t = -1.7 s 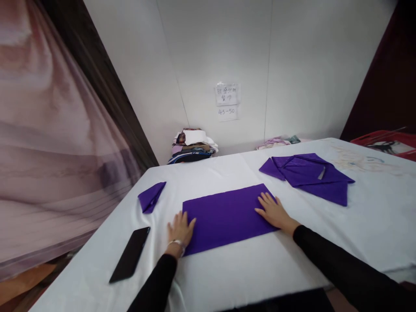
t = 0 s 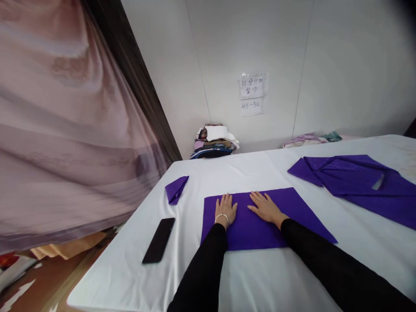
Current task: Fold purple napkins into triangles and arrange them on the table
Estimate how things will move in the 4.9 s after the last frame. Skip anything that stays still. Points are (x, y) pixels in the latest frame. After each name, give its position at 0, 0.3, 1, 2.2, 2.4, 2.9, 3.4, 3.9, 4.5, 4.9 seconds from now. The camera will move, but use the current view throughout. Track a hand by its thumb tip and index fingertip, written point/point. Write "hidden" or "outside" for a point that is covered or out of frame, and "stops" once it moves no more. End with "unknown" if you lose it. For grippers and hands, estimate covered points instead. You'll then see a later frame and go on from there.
purple cloth napkin: (260, 218) (260, 218) (260, 218) (260, 218) (268, 222) (285, 213) (287, 213) (285, 213) stops
left hand: (236, 203)/(231, 195) (222, 197)/(217, 192) (224, 222)/(213, 212) (208, 230)/(200, 220) (213, 218)/(209, 209) (311, 222)/(299, 201) (284, 241)/(275, 223) (288, 243)/(277, 224) (275, 213)/(264, 201) (273, 210)/(261, 199)
right hand: (248, 207)/(248, 196) (268, 197)/(270, 188) (283, 218)/(286, 205) (290, 244)/(282, 226) (286, 242)/(279, 227) (311, 205)/(290, 206) (311, 219)/(297, 201) (310, 217)/(304, 200) (287, 227)/(280, 209) (298, 234)/(293, 216)

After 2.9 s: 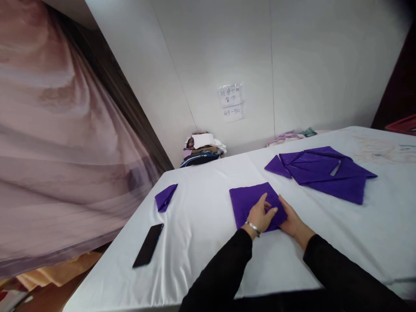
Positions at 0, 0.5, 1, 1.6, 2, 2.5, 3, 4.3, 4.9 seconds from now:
left hand: (274, 209)/(267, 193) (256, 229)/(251, 216) (259, 231)/(252, 217) (250, 207)/(242, 198) (249, 205)/(241, 197) (241, 189)/(234, 186) (255, 251)/(249, 227) (256, 250)/(249, 226) (239, 225)/(247, 225)
right hand: (276, 196)/(262, 199) (277, 207)/(269, 194) (278, 206)/(276, 192) (258, 217)/(254, 203) (269, 223)/(266, 207) (271, 225)/(268, 208) (259, 221)/(258, 206) (250, 221)/(247, 205) (274, 232)/(269, 214)

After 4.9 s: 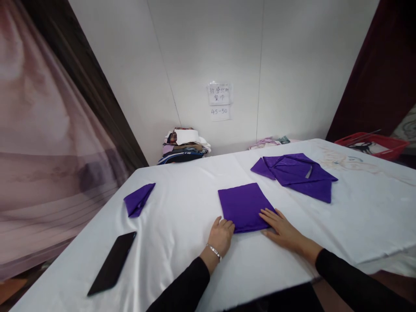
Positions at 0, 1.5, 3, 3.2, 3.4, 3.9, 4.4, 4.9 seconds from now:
purple cloth napkin: (246, 207) (242, 217) (249, 225) (249, 226) (248, 224) (236, 219) stops
left hand: (229, 228)/(236, 228) (248, 244)/(248, 226) (218, 247)/(218, 255) (219, 249)/(220, 257) (218, 250)/(219, 251) (240, 258)/(235, 240) (224, 258)/(218, 234) (218, 253)/(216, 234)
right hand: (264, 233)/(258, 215) (267, 225)/(266, 208) (274, 238)/(266, 232) (278, 240)/(269, 236) (278, 238)/(271, 238) (252, 211)/(250, 211) (228, 205)/(226, 204) (227, 203)/(224, 198)

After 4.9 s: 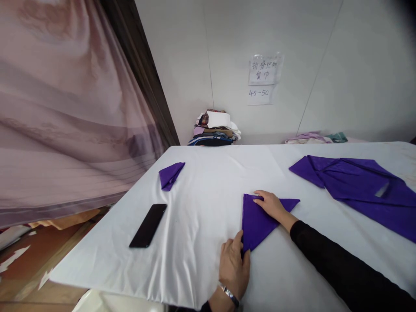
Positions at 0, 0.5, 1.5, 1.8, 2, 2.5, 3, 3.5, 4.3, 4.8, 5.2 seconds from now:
left hand: (242, 251)/(242, 232) (244, 238)/(246, 225) (265, 223)/(255, 207) (264, 223)/(255, 207) (263, 223)/(256, 206) (245, 236)/(241, 219) (273, 235)/(259, 213) (264, 240)/(249, 218) (243, 197)/(234, 190) (266, 221)/(253, 203) (266, 221)/(253, 204)
right hand: (255, 199)/(252, 193) (255, 199)/(252, 192) (274, 185)/(271, 178) (276, 182)/(271, 179) (258, 211)/(253, 199) stops

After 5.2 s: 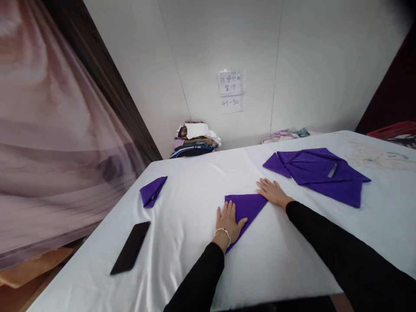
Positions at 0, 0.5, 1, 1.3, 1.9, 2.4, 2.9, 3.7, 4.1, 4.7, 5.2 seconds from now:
purple cloth napkin: (242, 213) (241, 215) (245, 227) (245, 225) (246, 214) stops
left hand: (245, 218)/(235, 204) (238, 212)/(236, 204) (226, 223)/(232, 221) (228, 226)/(231, 228) (227, 218)/(227, 224) (224, 217)/(226, 214) (223, 216)/(224, 213) (221, 217)/(220, 213) (217, 221)/(217, 216) (257, 216)/(250, 201) (256, 218)/(252, 200)
right hand: (258, 191)/(257, 183) (250, 235)/(241, 219) (253, 253)/(235, 248) (254, 244)/(247, 242) (251, 203)/(248, 195) (252, 200)/(252, 189) (253, 197)/(252, 187) (254, 197)/(251, 188) (254, 197)/(253, 196) (255, 196)/(254, 199) (234, 211)/(229, 199)

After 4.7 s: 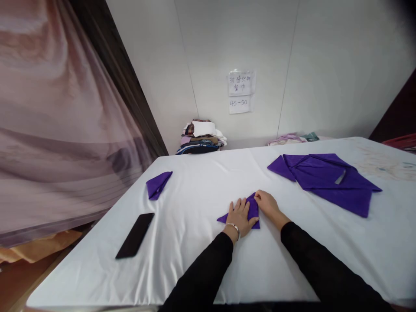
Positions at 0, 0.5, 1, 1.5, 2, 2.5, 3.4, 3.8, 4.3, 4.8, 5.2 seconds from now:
left hand: (258, 216)/(252, 201) (257, 218)/(254, 200) (257, 218)/(248, 202) (237, 231)/(226, 213) (238, 209)/(230, 199) unknown
right hand: (257, 197)/(256, 199) (235, 209)/(231, 198) (239, 199)/(237, 192) (238, 202)/(236, 193) (238, 201)/(236, 193) (242, 193)/(242, 185) (239, 206)/(236, 196) (248, 187)/(247, 182) (259, 201)/(247, 196) (259, 201)/(247, 195) (260, 208)/(250, 198)

